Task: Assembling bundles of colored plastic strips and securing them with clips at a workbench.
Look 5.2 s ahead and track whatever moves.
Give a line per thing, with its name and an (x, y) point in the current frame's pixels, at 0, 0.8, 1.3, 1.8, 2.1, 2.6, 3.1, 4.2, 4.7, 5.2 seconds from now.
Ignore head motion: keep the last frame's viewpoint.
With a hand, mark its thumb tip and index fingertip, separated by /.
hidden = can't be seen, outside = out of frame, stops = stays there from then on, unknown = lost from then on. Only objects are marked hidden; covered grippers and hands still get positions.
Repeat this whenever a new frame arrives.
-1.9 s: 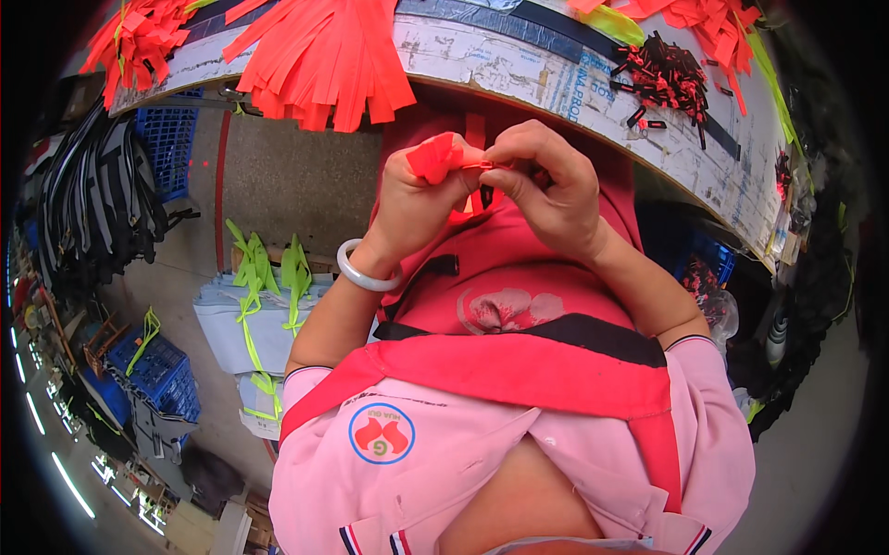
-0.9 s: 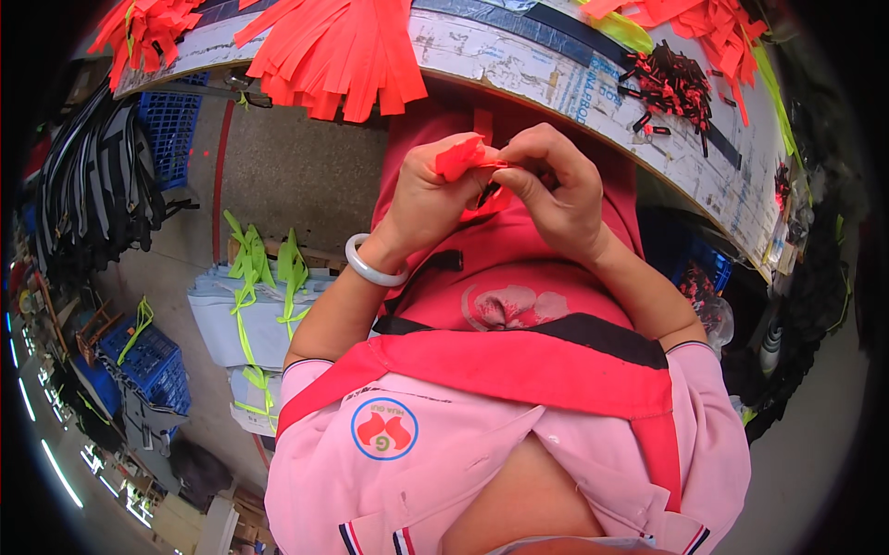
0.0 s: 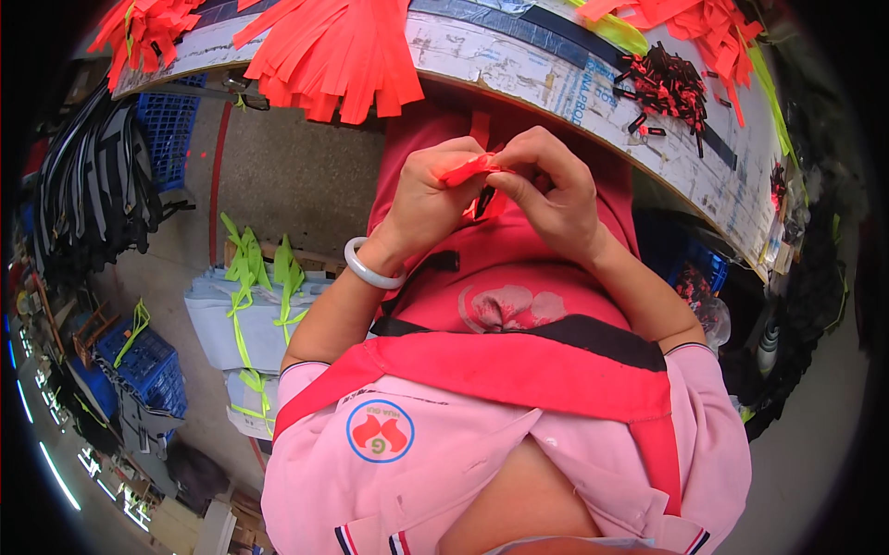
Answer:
bunch of red zipper strips: (461, 171) (469, 140) (526, 159) (527, 156) (497, 131) (435, 166) (444, 176) (478, 154) (470, 161) (462, 161)
red zipper strip: hidden hidden hidden hidden (530, 177) (503, 92) hidden hidden hidden hidden
black zipper slider: (483, 200) (500, 179) (555, 146) (554, 141) (527, 159) (486, 116) hidden hidden hidden hidden
left hand: (492, 178)/(497, 179) (499, 159)/(509, 151) (541, 129)/(552, 129) (542, 125)/(552, 126) (527, 128)/(529, 124) (445, 118)/(453, 117) (453, 130)/(457, 132) (501, 142)/(499, 145) (480, 119)/(503, 139) (469, 119)/(491, 138)
right hand: (496, 180)/(502, 166) (510, 155)/(512, 148) (559, 118)/(562, 127) (559, 112)/(563, 119) (531, 142)/(534, 143) (504, 88)/(479, 82) (442, 14)/(436, 19) (505, 122)/(500, 118) (502, 114)/(491, 105) (497, 128)/(489, 113)

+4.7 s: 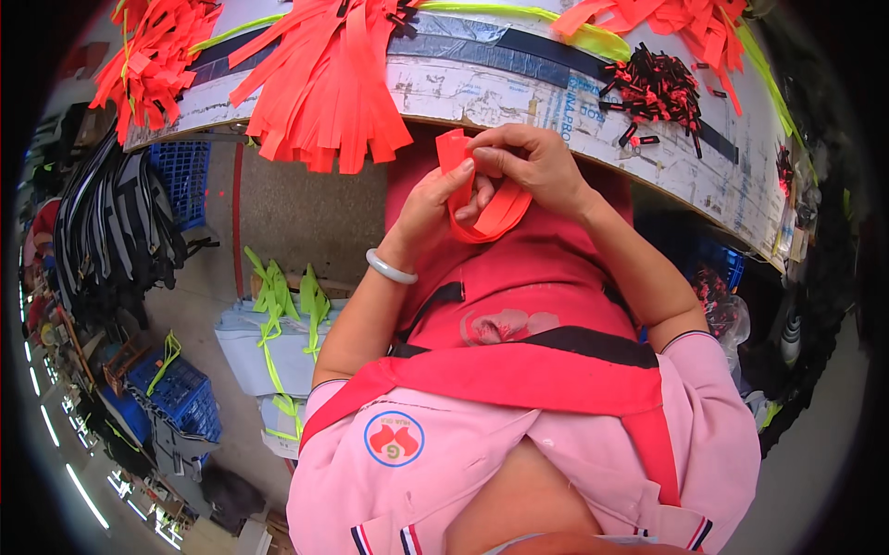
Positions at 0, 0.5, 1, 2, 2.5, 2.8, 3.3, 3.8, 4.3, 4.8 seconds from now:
bunch of red zipper strips: (461, 201) (453, 202) (463, 187) (472, 206) (479, 202) (480, 196) (500, 208) (490, 201) (474, 196) (480, 193)
left hand: (465, 160)/(491, 174) (455, 160)/(480, 175) (470, 162)/(476, 162) (485, 179)/(495, 177) (493, 178)/(504, 177) (496, 174)/(507, 173) (508, 184)/(516, 173) (500, 174)/(509, 174) (489, 167)/(494, 162) (496, 175)/(503, 177)
right hand: (485, 152)/(475, 143) (482, 166)/(473, 152) (492, 156)/(487, 156) (533, 147)/(505, 143) (528, 156)/(510, 163) (526, 163)/(518, 161) (518, 180)/(518, 176) (506, 170)/(502, 165) (504, 191)/(495, 166) (513, 164)/(504, 169)

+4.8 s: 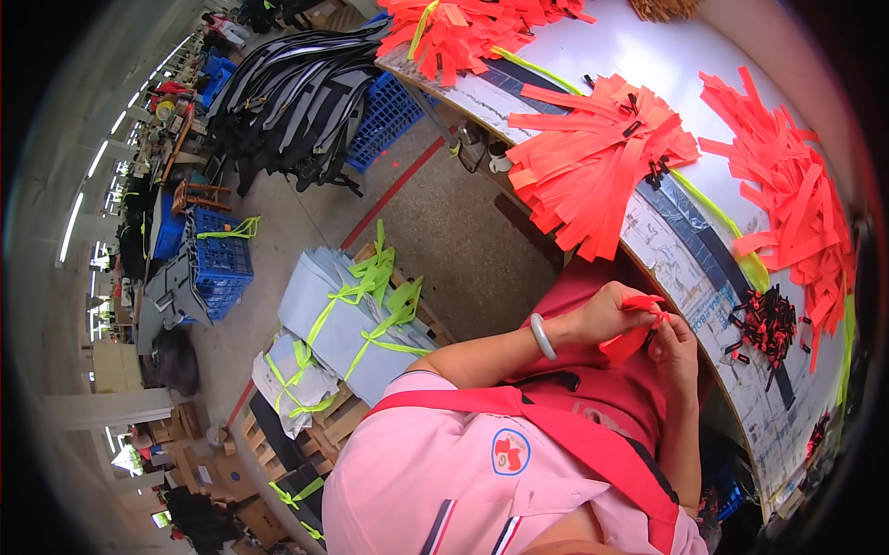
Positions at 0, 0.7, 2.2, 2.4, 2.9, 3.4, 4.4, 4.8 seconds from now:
bunch of red zipper strips: (632, 325) (620, 293) (629, 309) (629, 311) (628, 321) (635, 322) (652, 336) (646, 313)
black zipper slider: hidden (633, 330) (639, 337) (640, 338) (636, 342) (637, 345) (657, 329) (651, 338)
left hand: (655, 319)/(656, 324) (635, 304)/(640, 306) (637, 321)/(647, 315) (637, 324)/(648, 317) (637, 327)/(648, 326) (643, 330)/(652, 328) (670, 323)/(674, 323) (666, 317)/(667, 318)
right hand: (662, 320)/(653, 320) (663, 319)/(655, 318) (644, 327)/(654, 317) (646, 330)/(655, 320) (643, 331)/(649, 324) (651, 330)/(653, 325) (683, 311)/(687, 316) (670, 327)/(668, 331)

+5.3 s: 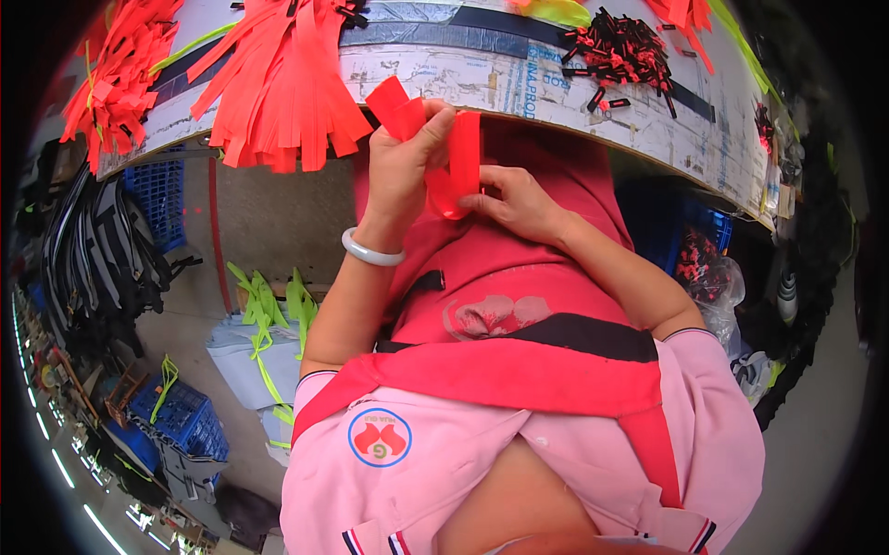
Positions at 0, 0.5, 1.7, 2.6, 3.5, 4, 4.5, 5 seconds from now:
bunch of red zipper strips: (408, 128) (436, 165) (456, 153) (460, 165) (440, 155) (417, 155) stops
red zipper strip: (464, 160) (483, 128) (504, 169) (496, 169) hidden hidden hidden hidden
black zipper slider: hidden hidden hidden hidden (470, 174) (450, 180) (448, 183) (463, 183)
left hand: (450, 118)/(456, 115) (462, 168)/(467, 165) (477, 155)/(486, 154) (476, 157)/(479, 149) (466, 156)/(471, 147) (447, 148)/(458, 141) (446, 154)/(455, 147) (452, 155)/(461, 150)
right hand: (463, 204)/(457, 189) (476, 155)/(467, 150) (489, 138)/(489, 141) (485, 141)/(483, 141) (485, 149)/(475, 144) (480, 156)/(476, 157) stops

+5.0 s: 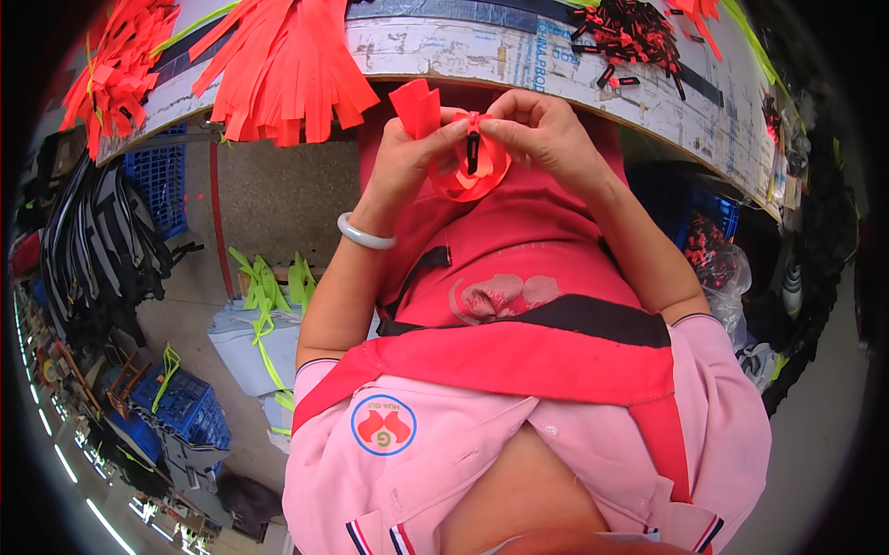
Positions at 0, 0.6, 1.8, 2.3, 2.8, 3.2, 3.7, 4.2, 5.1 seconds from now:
bunch of red zipper strips: (425, 125) (441, 139) (454, 153) (456, 149) (441, 137) (421, 175) (411, 150) (418, 145) (447, 155)
red zipper strip: hidden hidden hidden hidden (494, 154) (369, 6) hidden hidden hidden
black zipper slider: (472, 153) (481, 161) (475, 176) (478, 176) (423, 73) outside hidden hidden hidden
left hand: (461, 124)/(469, 120) (473, 142)/(474, 139) (480, 151)/(489, 142) (477, 148)/(487, 143) (485, 146)/(482, 143) (449, 149)/(447, 145) (439, 121)/(439, 118) (422, 108)/(435, 105) (451, 129)/(444, 124)
right hand: (490, 126)/(489, 130) (478, 141)/(477, 128) (478, 154)/(482, 141) (477, 149)/(479, 139) (469, 173)/(464, 158) outside (415, 70)/(405, 68) (450, 84)/(443, 90) (458, 123)/(454, 131)

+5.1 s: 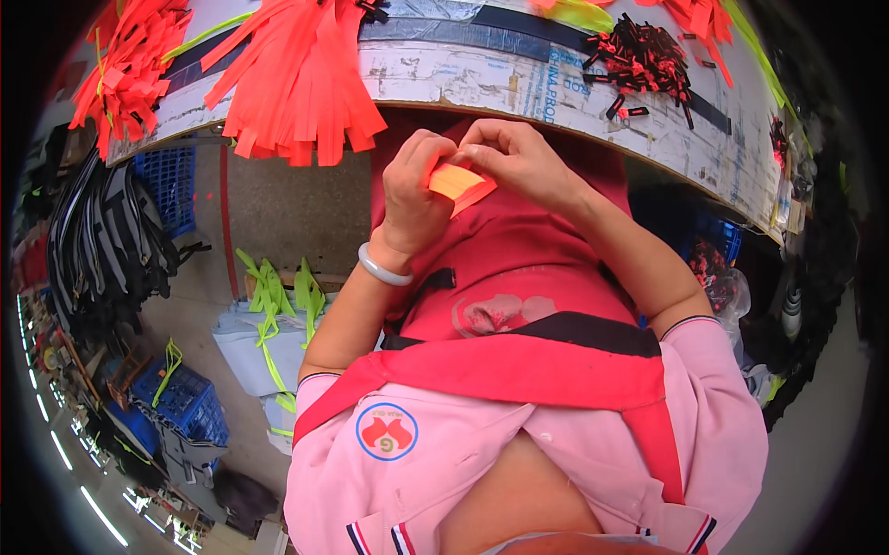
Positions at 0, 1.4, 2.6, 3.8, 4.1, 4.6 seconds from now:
bunch of red zipper strips: (456, 185) (460, 171) (461, 178) (462, 180) (445, 176) (415, 160)
black zipper slider: hidden hidden hidden (499, 191) (486, 180) (457, 194)
left hand: (461, 160)/(455, 156) (477, 161)/(487, 153) (474, 165)/(481, 161) (476, 168)/(479, 158) (466, 163)/(473, 150) (447, 162)/(457, 159)
right hand: (468, 153)/(463, 159) (492, 148)/(486, 134) (484, 154)/(477, 148) (489, 150)/(487, 161) (490, 159)/(486, 167) (481, 169)/(471, 169)

